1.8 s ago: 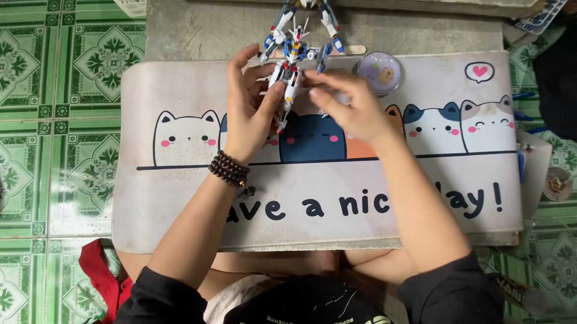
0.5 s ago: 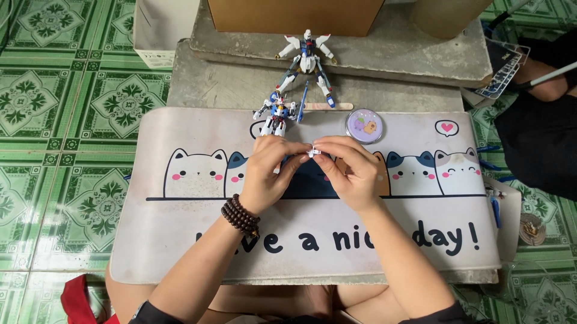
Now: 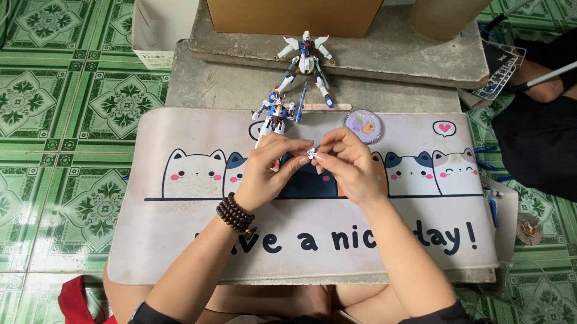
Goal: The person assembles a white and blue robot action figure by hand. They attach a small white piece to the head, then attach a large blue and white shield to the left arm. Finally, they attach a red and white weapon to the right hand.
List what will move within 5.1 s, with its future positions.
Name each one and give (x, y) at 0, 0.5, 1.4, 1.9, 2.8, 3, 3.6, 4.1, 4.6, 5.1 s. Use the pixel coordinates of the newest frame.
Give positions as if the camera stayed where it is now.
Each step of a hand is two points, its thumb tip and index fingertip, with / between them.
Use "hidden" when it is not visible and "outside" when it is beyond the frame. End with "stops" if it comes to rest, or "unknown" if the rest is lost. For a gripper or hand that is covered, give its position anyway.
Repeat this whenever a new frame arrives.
left hand: (306, 158)/(309, 144) (310, 162)/(313, 149) (309, 154)/(310, 139) (307, 156)/(307, 139) (308, 160)/(309, 143) (305, 156)/(307, 140) (303, 154)/(307, 141) (300, 154)/(310, 153) (303, 163)/(313, 155) (308, 158)/(301, 129)
right hand: (320, 155)/(322, 144) (317, 159)/(318, 141) (318, 146)/(318, 134) (316, 148)/(310, 142) (315, 153)/(308, 152) (311, 157)/(307, 149) (315, 151)/(316, 144) (319, 151)/(309, 161) stops

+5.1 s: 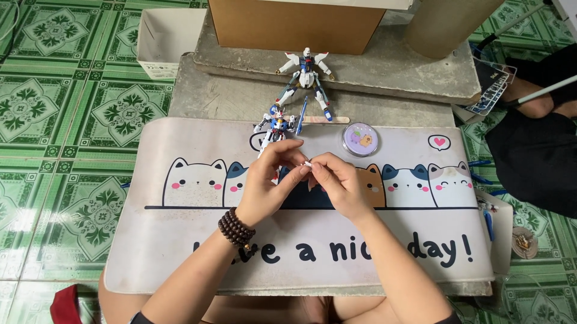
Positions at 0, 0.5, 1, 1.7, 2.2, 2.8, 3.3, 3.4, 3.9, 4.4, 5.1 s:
white and blue robot figure with shield: (277, 131) (277, 131) (277, 131) (277, 131) (277, 131) (277, 131) (283, 147) (283, 147) (287, 153) (291, 152) (301, 154)
small white plastic piece: (307, 164) (309, 166) (307, 165) (304, 160) (304, 165) (256, 129) hidden hidden hidden hidden hidden
left hand: (307, 168)/(300, 141) (306, 167)/(310, 164) (304, 167)/(306, 166) (301, 163)/(303, 159) (299, 163)/(302, 163) (252, 135)/(253, 131) (272, 147)/(273, 142) (273, 150)/(274, 146) (274, 155)/(272, 158) (278, 161)/(280, 162) (284, 170)/(293, 157)
right hand: (315, 165)/(307, 174) (309, 170)/(306, 170) (311, 167)/(310, 165) (308, 164)/(307, 165) (308, 165)/(308, 165) (301, 167)/(298, 158) (284, 167)/(290, 132) (287, 170)/(291, 134) (287, 172)/(293, 142) (287, 167)/(299, 147) (294, 168)/(308, 148)

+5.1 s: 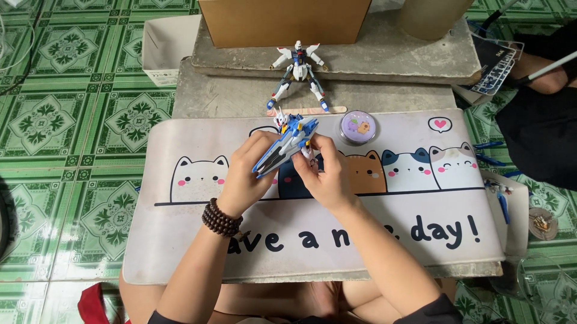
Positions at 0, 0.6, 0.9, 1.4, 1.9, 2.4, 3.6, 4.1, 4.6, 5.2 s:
white and blue robot figure with shield: (296, 142) (307, 139) (310, 137) (308, 134) (292, 140) stops
left hand: (280, 159)/(286, 145) (287, 156)/(293, 146) (289, 159)/(296, 152) (285, 151)/(299, 131) (278, 146)/(279, 114) (293, 157)/(276, 118) stops
right hand: (291, 156)/(303, 136) (301, 146)/(310, 137) (302, 147)/(311, 134) (312, 138)/(314, 129) (309, 137)/(302, 126) (311, 133)/(301, 125) (310, 137)/(307, 129) (309, 139)/(309, 137) stops

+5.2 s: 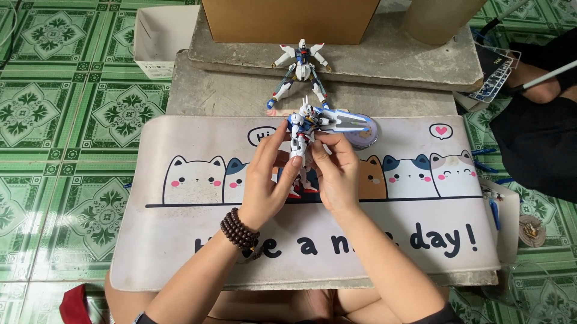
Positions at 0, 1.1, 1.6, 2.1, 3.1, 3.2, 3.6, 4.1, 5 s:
left hand: (299, 157)/(286, 120) (301, 157)/(284, 122) (297, 157)/(282, 124) (297, 156)/(280, 125) (310, 166)/(298, 145) (310, 166)/(298, 146) (311, 167)/(299, 146) (310, 165)/(298, 145) (308, 163)/(298, 141)

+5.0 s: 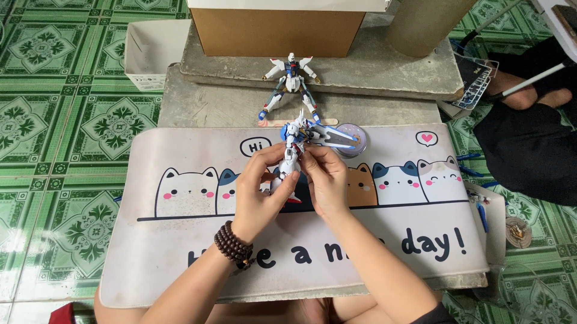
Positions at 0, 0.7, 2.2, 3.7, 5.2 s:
left hand: (297, 172)/(287, 151) (296, 174)/(279, 147) (298, 173)/(284, 153) (296, 174)/(285, 154) (280, 163)/(273, 163)
right hand: (305, 153)/(304, 151) (304, 156)/(303, 152) (300, 156)/(300, 154) (297, 157)/(294, 149) (288, 171)/(293, 161)

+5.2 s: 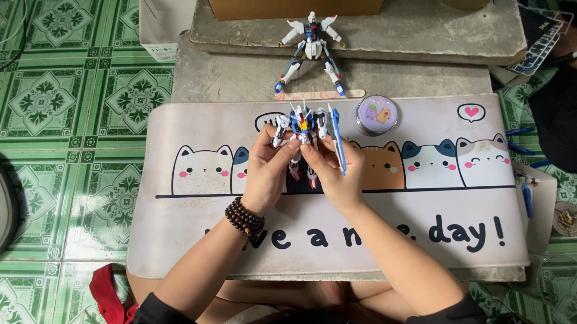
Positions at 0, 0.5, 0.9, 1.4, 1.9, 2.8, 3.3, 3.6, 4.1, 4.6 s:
white and blue robot figure with shield: (303, 137) (301, 133) (297, 133) (294, 136) (296, 138) (294, 138) (293, 139) (292, 136) (291, 137) (290, 141)
left hand: (295, 140)/(288, 139) (294, 134)/(288, 137) (293, 136)/(286, 137) (295, 138)/(290, 131) (295, 141)/(291, 124) (278, 133)/(287, 136) (276, 137)/(288, 131) (278, 135)/(287, 120) (274, 133)/(289, 121) (276, 136)/(292, 124)
right hand: (305, 148)/(312, 136) (303, 144)/(310, 130) (304, 143)/(304, 128) (300, 150)/(308, 134) (304, 153)/(309, 134) (294, 162)/(303, 132) (289, 163)/(300, 133) (289, 162)/(301, 130) (289, 165)/(300, 132) (287, 168)/(299, 134)

